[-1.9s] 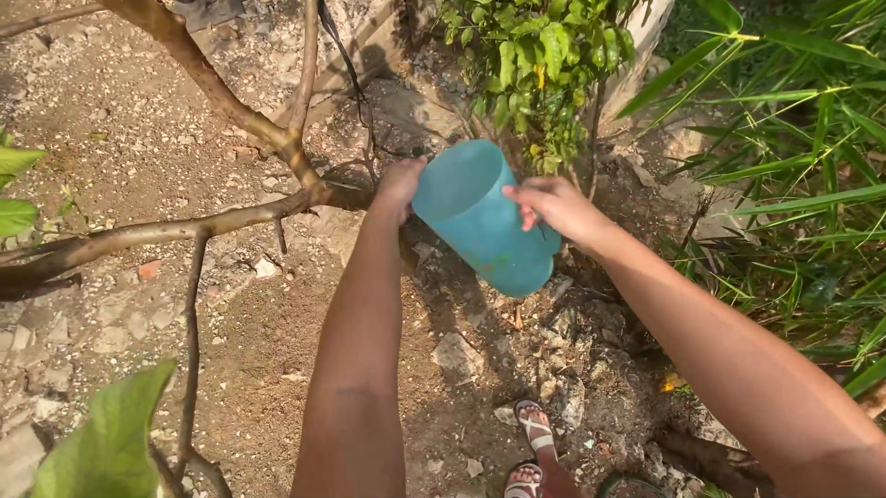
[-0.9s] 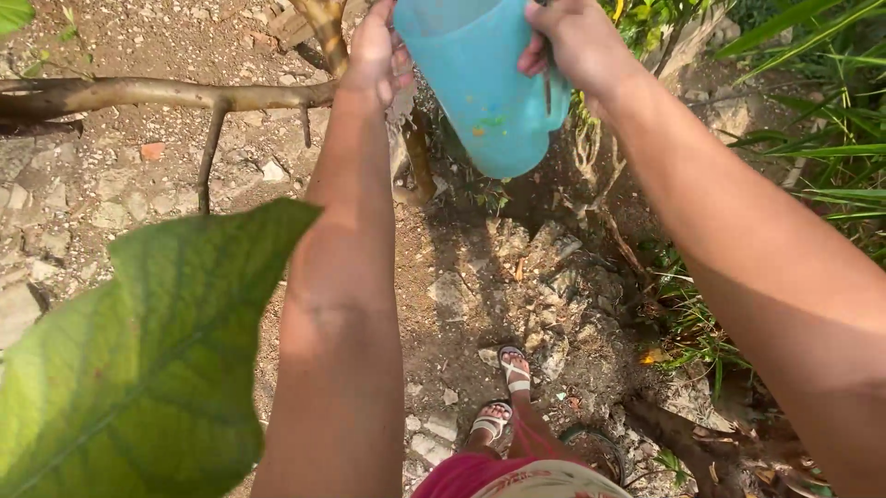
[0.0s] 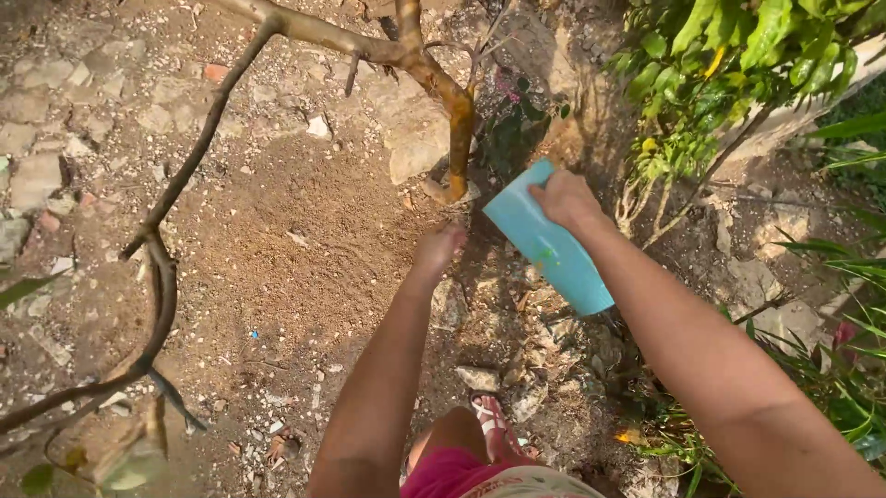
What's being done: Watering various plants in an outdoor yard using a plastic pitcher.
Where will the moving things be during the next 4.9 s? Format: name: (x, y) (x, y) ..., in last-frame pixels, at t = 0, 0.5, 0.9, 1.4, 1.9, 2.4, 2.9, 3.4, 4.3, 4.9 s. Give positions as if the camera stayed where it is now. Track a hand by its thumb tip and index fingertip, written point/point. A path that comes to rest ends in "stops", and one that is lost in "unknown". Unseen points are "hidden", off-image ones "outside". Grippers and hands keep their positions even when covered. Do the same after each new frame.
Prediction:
turquoise plastic pitcher: (545, 241) (534, 152) (559, 260) (540, 207) (538, 165) (584, 314) (620, 272) (606, 179) (547, 205) (463, 253)
left hand: (458, 223)/(463, 229) (415, 208)/(426, 205) (421, 221)/(431, 217) (438, 228)/(443, 228) (438, 229)/(439, 229) (468, 226)/(468, 227) (493, 221)/(492, 220) (489, 200)/(486, 197) (480, 209)/(467, 206) (389, 296)/(382, 293)
right hand: (529, 189)/(550, 196) (562, 141)/(559, 146) (581, 247)/(580, 261) (516, 160)/(537, 163) (560, 140)/(553, 159) (588, 286)/(594, 305) (600, 224)/(624, 230) (636, 179)/(628, 189) (519, 156)/(537, 165) (461, 260)/(464, 250)

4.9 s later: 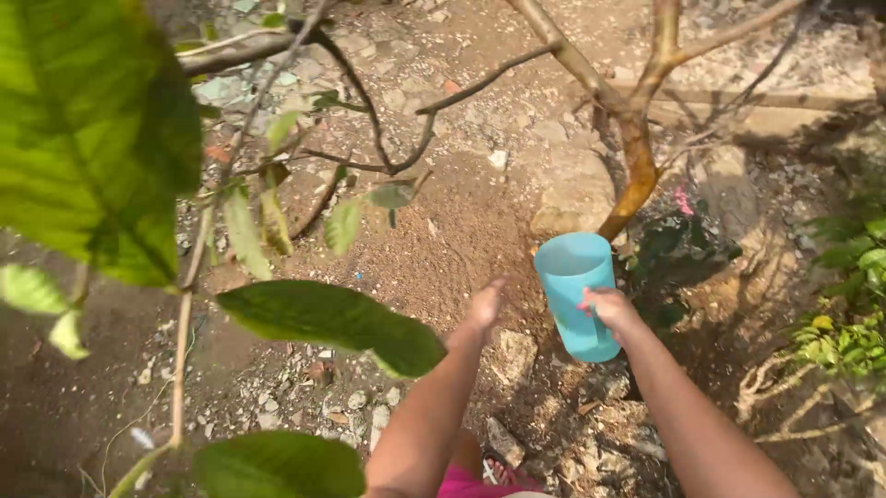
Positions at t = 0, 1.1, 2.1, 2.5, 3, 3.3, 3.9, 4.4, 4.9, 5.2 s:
turquoise plastic pitcher: (580, 296) (63, 215) (148, 18) outside outside outside outside outside outside outside
left hand: (512, 274)/(502, 275) (69, 255)/(26, 258) (143, 21)/(166, 46) outside outside outside outside outside outside outside
right hand: (576, 299)/(581, 296) (113, 236)/(125, 244) (150, 32)/(161, 53) outside outside outside outside outside outside outside

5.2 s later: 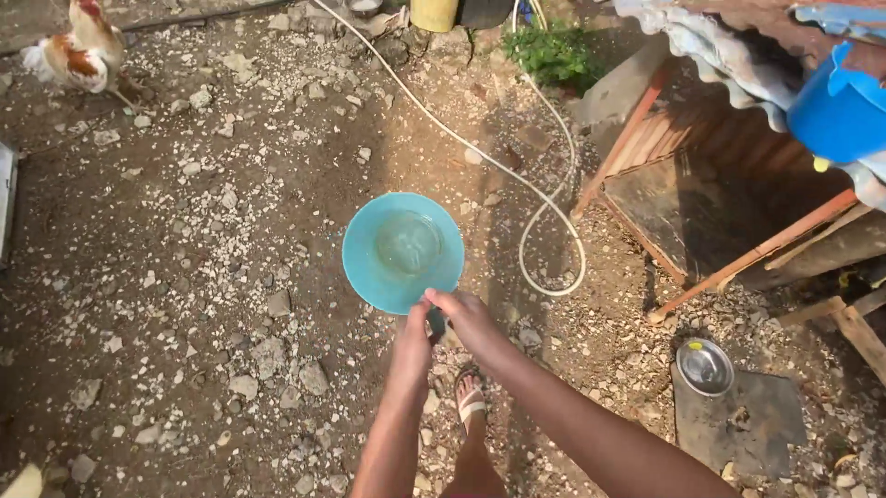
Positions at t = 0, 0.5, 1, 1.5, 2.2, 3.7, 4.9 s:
turquoise plastic pitcher: (403, 255) outside outside outside outside outside outside
left hand: (429, 295)/(423, 294) (480, 9)/(472, 42) outside outside outside outside outside
right hand: (426, 291)/(427, 306) (483, 12)/(478, 38) outside outside outside outside outside

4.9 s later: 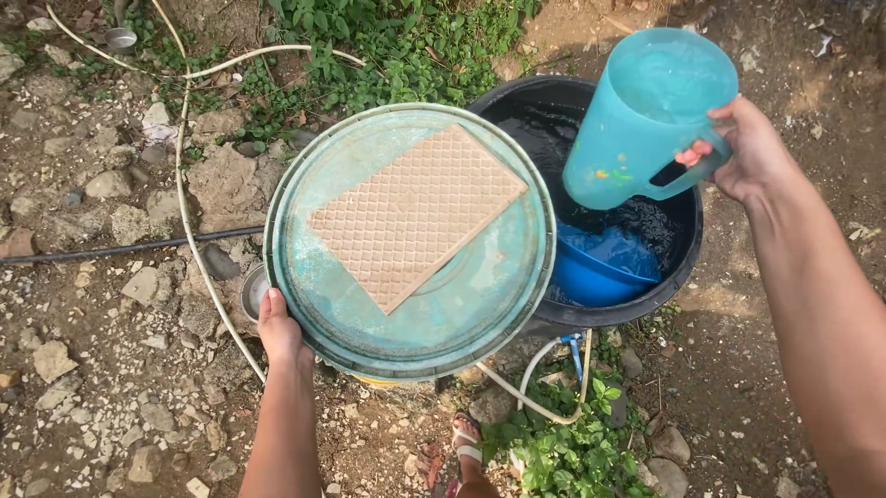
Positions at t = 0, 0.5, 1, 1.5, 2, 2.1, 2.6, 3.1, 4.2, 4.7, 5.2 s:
turquoise plastic pitcher: (648, 122) (637, 78) (477, 173) (265, 329) outside outside outside outside outside hidden hidden
round green barrel lid with tile on top: (408, 241) (471, 259) (549, 279) (475, 305) hidden hidden hidden hidden hidden hidden hidden
left hand: (270, 293)/(282, 281) (364, 288)/(376, 274) (450, 246)/(440, 238) (232, 376)/(242, 366) outside outside outside outside outside unknown
right hand: (715, 109)/(691, 115) outside/(726, 5) (582, 160)/(552, 175) (315, 311)/(332, 331) outside outside outside outside outside unknown

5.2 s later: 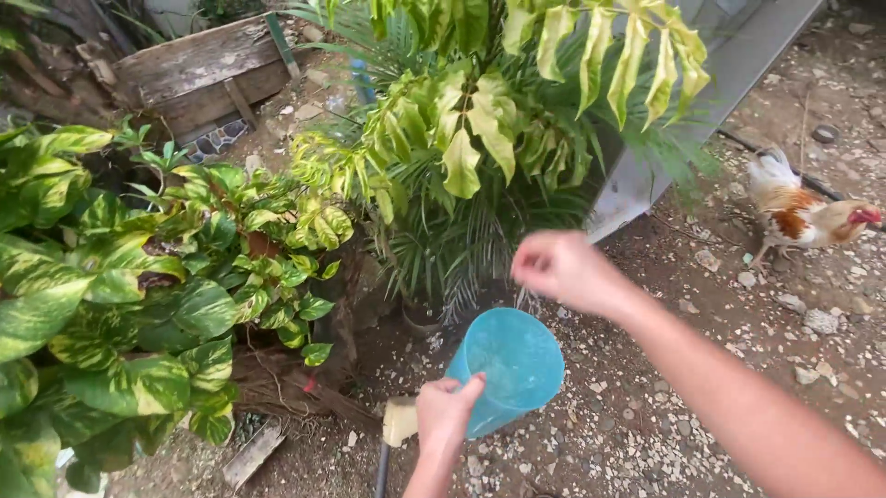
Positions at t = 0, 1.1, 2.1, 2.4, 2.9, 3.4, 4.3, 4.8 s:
turquoise plastic pitcher: (505, 371) (563, 353) (579, 353) (576, 352) (570, 352) (558, 366) (551, 363) (585, 357)
left hand: (480, 381)/(474, 410) (535, 350)/(540, 377) (560, 355)/(561, 386) (559, 355)/(554, 388) (548, 354)/(548, 385) (533, 363)/(537, 396) (532, 365)/(529, 383) (567, 355)/(563, 385)
right hand: (520, 276)/(517, 276) (547, 267)/(540, 269) (593, 190)/(612, 185) (572, 349)/(572, 345) (548, 193)/(546, 191) (551, 351)/(552, 341) (567, 192)/(565, 157) (579, 370)/(581, 356)

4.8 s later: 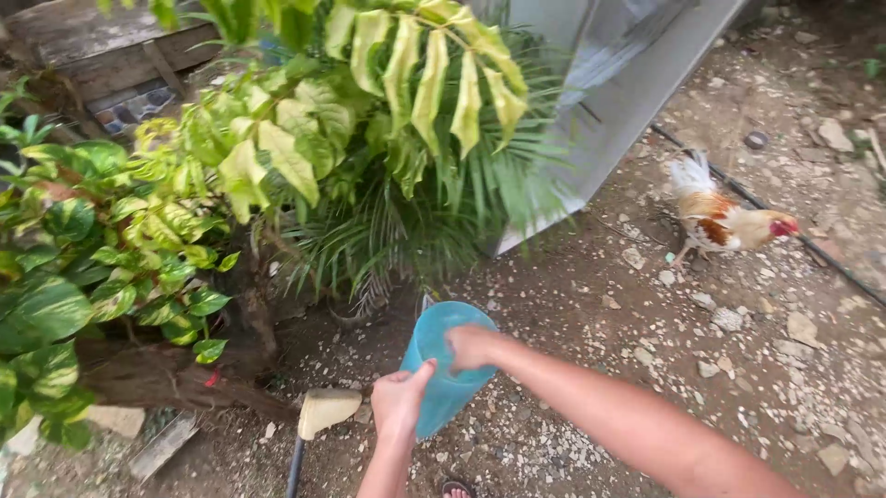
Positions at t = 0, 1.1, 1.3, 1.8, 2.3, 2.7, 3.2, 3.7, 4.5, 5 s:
turquoise plastic pitcher: (448, 367) (444, 368) (430, 370) (394, 376) (292, 412) (240, 435) (159, 497) outside outside outside
left hand: (431, 364)/(424, 395) (420, 371)/(422, 398) (414, 374)/(414, 399) (383, 384)/(372, 402) (268, 425)/(274, 451) (210, 439)/(210, 474) outside outside outside outside
right hand: (457, 375)/(461, 361) (431, 252)/(437, 263) (432, 203)/(425, 162) (402, 388)/(403, 388) (246, 284)/(246, 285) (202, 318)/(198, 318) (200, 489)/(208, 462) outside outside outside

